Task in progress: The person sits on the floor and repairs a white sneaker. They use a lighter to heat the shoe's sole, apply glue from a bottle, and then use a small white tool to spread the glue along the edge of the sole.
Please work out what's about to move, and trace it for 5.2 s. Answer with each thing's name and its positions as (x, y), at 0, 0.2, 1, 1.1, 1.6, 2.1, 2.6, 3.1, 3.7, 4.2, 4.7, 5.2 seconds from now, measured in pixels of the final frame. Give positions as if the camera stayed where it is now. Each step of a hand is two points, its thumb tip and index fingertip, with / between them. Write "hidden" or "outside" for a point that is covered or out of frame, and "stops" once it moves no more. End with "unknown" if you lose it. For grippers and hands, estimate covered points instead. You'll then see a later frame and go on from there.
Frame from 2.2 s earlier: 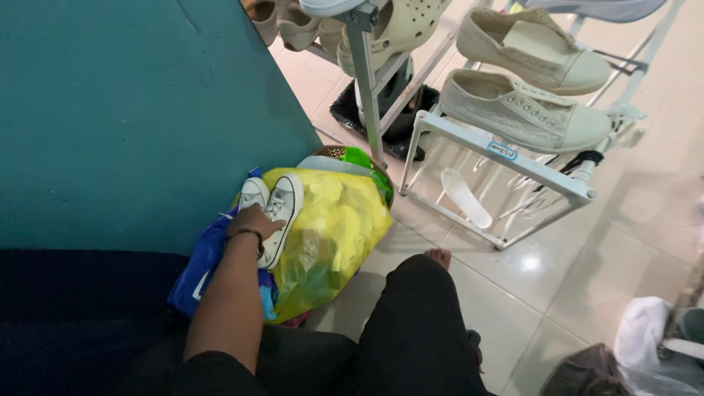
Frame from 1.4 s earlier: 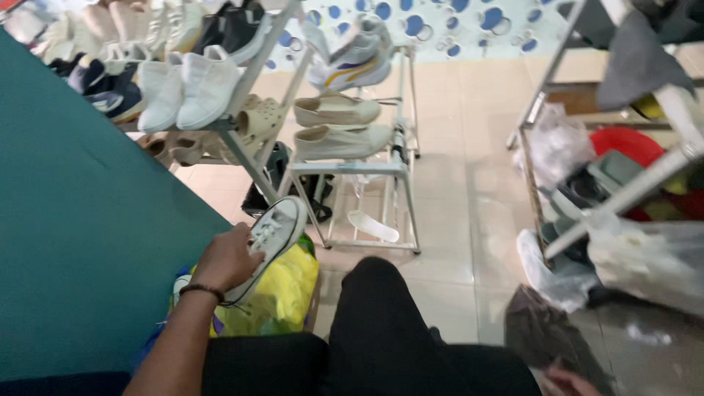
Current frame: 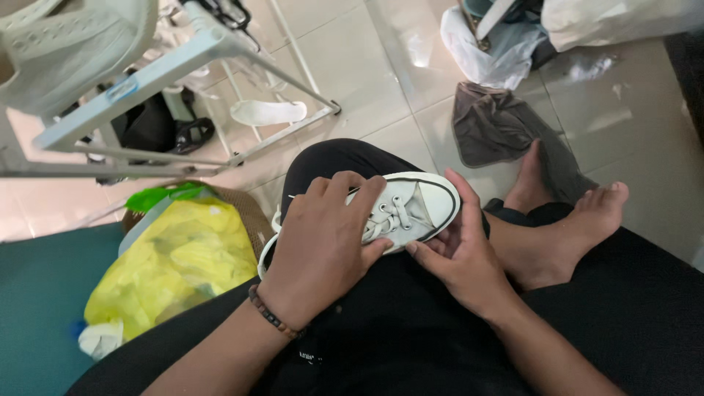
white canvas sneaker: (368, 218) (383, 208) (491, 189) (500, 189) (567, 199) (614, 241) (619, 248) (608, 251) (605, 251) (614, 250) (653, 271) outside
left hand: (388, 253)/(382, 192) (399, 254)/(401, 181) (498, 228)/(521, 174) (505, 230)/(537, 173) (551, 245)/(605, 191) (611, 294)/(665, 276) (612, 305)/(669, 279) (631, 273)/(625, 248) (633, 286)/(640, 254) (642, 269)/(638, 250) (688, 281)/(694, 308) outside
right hand: (412, 251)/(448, 178) (431, 257)/(445, 223) (505, 243)/(508, 237) (513, 252)/(519, 243) (560, 275)/(580, 260) (668, 320)/(694, 305) (668, 284)/(659, 261) (646, 288)/(654, 263) (639, 293)/(651, 268) (672, 287)/(664, 268) (699, 322)/(687, 301) outside

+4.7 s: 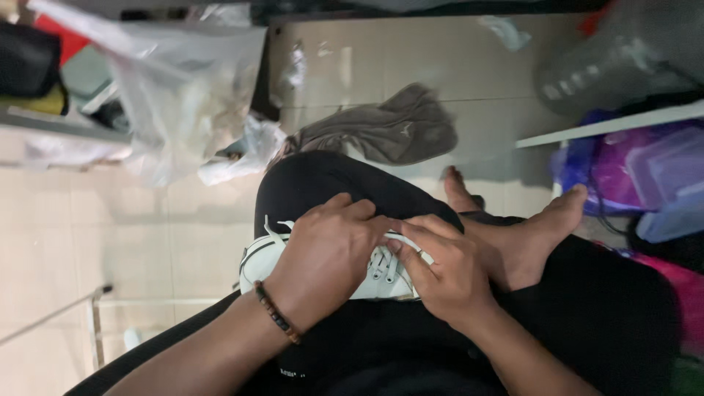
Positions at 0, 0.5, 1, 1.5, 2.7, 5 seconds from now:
white canvas sneaker: (343, 267) (388, 246) (394, 246) (381, 254) (428, 227) hidden
left hand: (367, 238)/(396, 239) (447, 227)/(439, 244) (470, 227)/(465, 241) (455, 230)/(460, 235) (460, 222)/(461, 224) unknown
right hand: (402, 249)/(391, 238) (472, 245)/(473, 226) (488, 240)/(481, 229) (467, 247)/(465, 234) (573, 279)/(567, 252) unknown

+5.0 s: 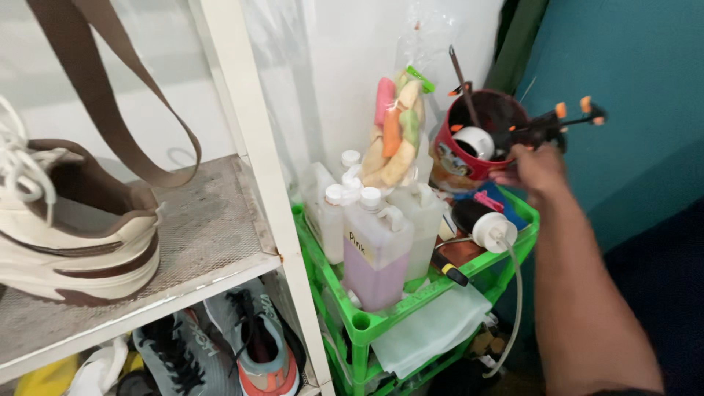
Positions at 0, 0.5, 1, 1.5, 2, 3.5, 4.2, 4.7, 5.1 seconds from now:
red biscuit tin of tools: (475, 143) (595, 232) outside outside outside outside outside outside outside
black and orange bar clamp: (556, 119) outside outside outside outside hidden hidden hidden hidden
right hand: (509, 160)/(507, 157) (699, 247)/(678, 237) outside outside outside outside outside outside outside

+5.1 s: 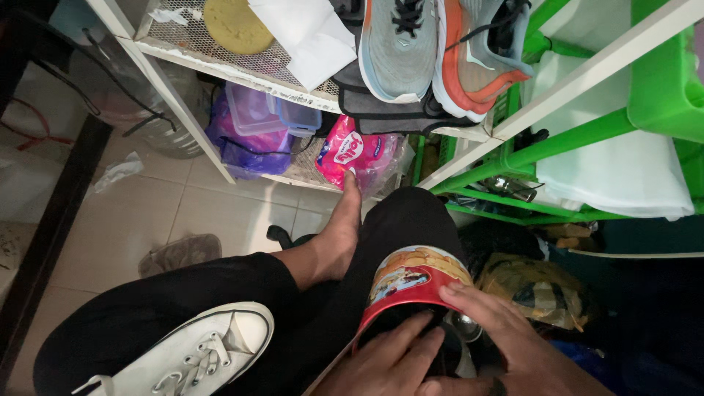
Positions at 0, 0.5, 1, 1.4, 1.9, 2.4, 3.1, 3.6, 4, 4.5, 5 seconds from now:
red biscuit tin of tools: (424, 308) (417, 303) (422, 305) (429, 305) (419, 303) (416, 305) (415, 294) (415, 293) (417, 293) (427, 291) (430, 290)
black binder clip: hidden hidden hidden (429, 332) (430, 337) (432, 343) hidden hidden hidden (433, 334) (351, 271)
left hand: (351, 179)/(406, 211) (349, 175)/(405, 213) (354, 176)/(411, 210) (359, 175)/(409, 216) (354, 178)/(401, 202) (350, 177)/(389, 191) (355, 175)/(401, 191) (350, 170)/(381, 185) (349, 180)/(365, 180) (403, 287)/(371, 213) (343, 256)/(337, 243)
right hand: (448, 394)/(446, 299) (456, 375)/(436, 304) (443, 382)/(446, 292) (443, 375)/(442, 292) (438, 352)/(436, 277) (430, 379)/(427, 294) (425, 380)/(413, 299) (428, 366)/(421, 289) (433, 379)/(428, 297) (434, 378)/(437, 293) (465, 332)/(465, 251)

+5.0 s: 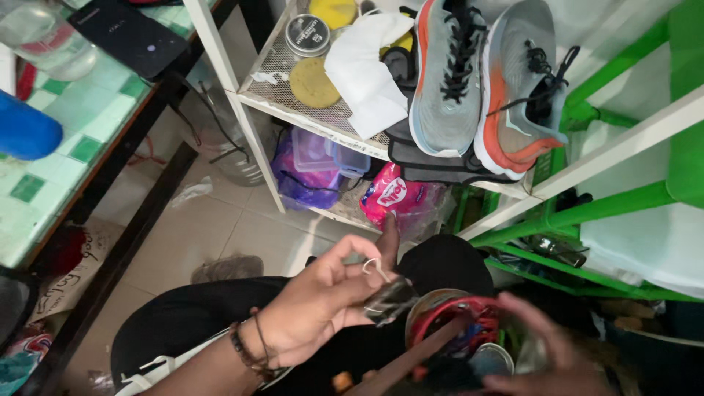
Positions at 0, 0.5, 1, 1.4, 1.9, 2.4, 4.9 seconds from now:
red biscuit tin of tools: (462, 341) (490, 341) (505, 342) (493, 349) (502, 352) outside hidden
black binder clip: (388, 299) (338, 302) (342, 307) (345, 312) (369, 303) hidden hidden
black and orange bar clamp: hidden (401, 321) (416, 329) (404, 327) (440, 336) outside hidden
left hand: (383, 285)/(379, 273) (309, 278)/(339, 273) unknown
right hand: (494, 391)/(502, 308) (530, 368)/(504, 348) (537, 362)/(533, 296) (546, 373)/(530, 295) (543, 370)/(533, 302) outside unknown

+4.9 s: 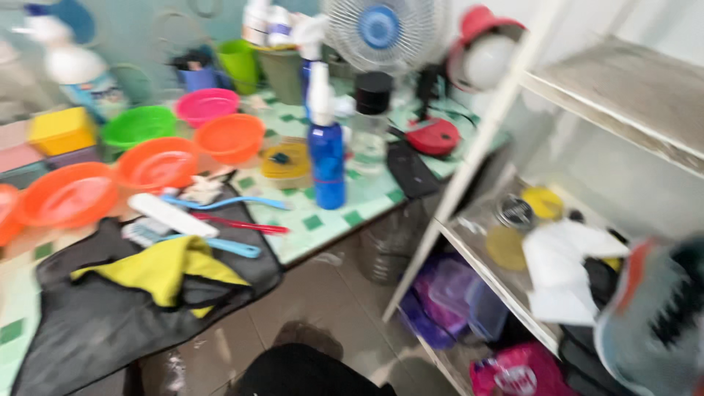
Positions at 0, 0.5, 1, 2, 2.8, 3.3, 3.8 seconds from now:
black binder clip: hidden hidden outside (409, 394) outside outside (557, 355)

